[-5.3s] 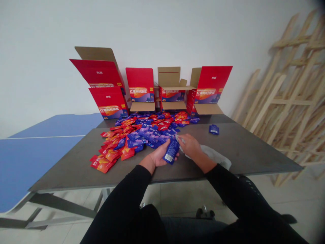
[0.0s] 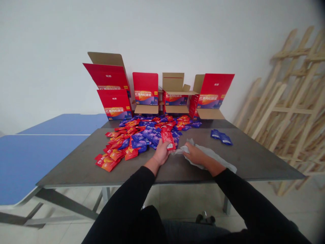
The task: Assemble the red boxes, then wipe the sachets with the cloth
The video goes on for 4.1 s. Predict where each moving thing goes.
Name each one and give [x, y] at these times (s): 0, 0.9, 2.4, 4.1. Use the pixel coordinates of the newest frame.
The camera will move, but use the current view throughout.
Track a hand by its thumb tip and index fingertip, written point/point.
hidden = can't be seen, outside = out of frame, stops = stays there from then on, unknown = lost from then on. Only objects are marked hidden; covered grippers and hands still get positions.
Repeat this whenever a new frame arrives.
red sachet: [168, 139] [177, 151] [175, 149] [178, 149]
left hand: [171, 141]/[168, 138] [173, 141]/[182, 149] [174, 142]/[179, 148] [175, 144]/[180, 145]
right hand: [182, 153]/[182, 150] [179, 147]/[177, 144] [178, 143]/[176, 139] [184, 139]/[185, 138]

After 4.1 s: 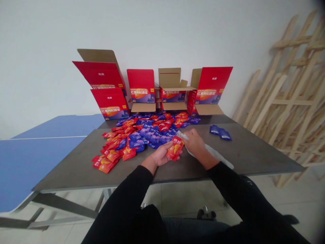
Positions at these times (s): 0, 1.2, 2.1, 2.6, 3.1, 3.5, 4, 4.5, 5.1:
grey cloth: [210, 152] [207, 153] [201, 150] stops
red sachet: [175, 148] [175, 151] [170, 140] [194, 136] [212, 134] [215, 135] stops
left hand: [173, 142]/[179, 143] [176, 144]/[179, 140] [172, 138]/[173, 135] [176, 140]/[178, 140] [177, 144]/[176, 146] stops
right hand: [183, 136]/[183, 136] [177, 139]/[178, 138] [169, 140]/[171, 145] unknown

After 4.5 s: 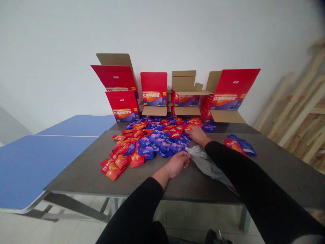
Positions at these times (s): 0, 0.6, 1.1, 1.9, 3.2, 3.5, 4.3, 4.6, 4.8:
grey cloth: [207, 163] [207, 163] [207, 163] [230, 169] [226, 171] [228, 171] [221, 168] stops
red sachet: [190, 129] [198, 127] [197, 141] [182, 152] [185, 160] [187, 161] [183, 155] [183, 152] [184, 157]
left hand: [193, 156]/[190, 158] [192, 156]/[190, 157] [185, 146]/[184, 149] [185, 152]/[185, 148] [183, 148]/[191, 155] [184, 150]/[192, 157] [178, 146]/[188, 152] [179, 146]/[193, 155] [182, 149]/[188, 157]
right hand: [189, 134]/[187, 133] [196, 127]/[194, 127] [203, 126]/[201, 127] [192, 158]/[192, 149] [186, 158]/[184, 154] [189, 152]/[189, 152] [184, 163]/[179, 157] [179, 171]/[173, 167] [182, 165]/[177, 159]

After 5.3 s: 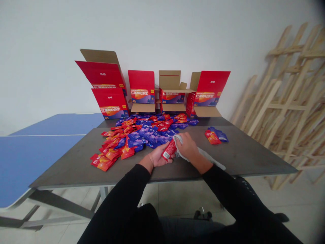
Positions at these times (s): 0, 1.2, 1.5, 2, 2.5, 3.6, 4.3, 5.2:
grey cloth: [203, 154] [198, 153] [202, 151] [207, 152] [197, 153] [196, 153] [195, 154] [201, 152]
red sachet: [170, 149] [168, 143] [170, 148] [168, 148] [166, 142] [166, 149] [165, 151] [162, 146]
left hand: [170, 141]/[175, 148] [168, 139]/[170, 138] [170, 141]/[172, 140] [166, 138]/[175, 142] [165, 136]/[173, 144] [165, 137]/[173, 144] [170, 142]/[173, 145] [162, 139]/[170, 136]
right hand: [177, 139]/[176, 137] [170, 156]/[167, 153] [173, 149]/[172, 144] [179, 138]/[179, 136] [165, 155]/[162, 153] [176, 140]/[173, 137] [165, 150]/[163, 147] [175, 143]/[175, 139]

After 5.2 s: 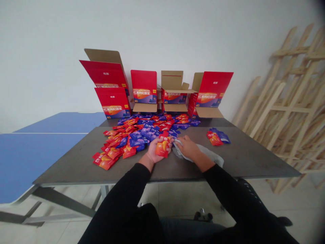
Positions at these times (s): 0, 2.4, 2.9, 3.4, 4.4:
grey cloth: [203, 152] [186, 150] [186, 150] [186, 150] [195, 153]
red sachet: [164, 146] [222, 139] stops
left hand: [164, 139]/[172, 137] [176, 152]/[180, 150] [176, 151]/[177, 142] [170, 139]/[166, 134] [168, 137]/[164, 135]
right hand: [177, 143]/[176, 140] [182, 134]/[183, 137] [170, 134]/[174, 135] [173, 129]/[176, 129] [181, 142]/[177, 136]

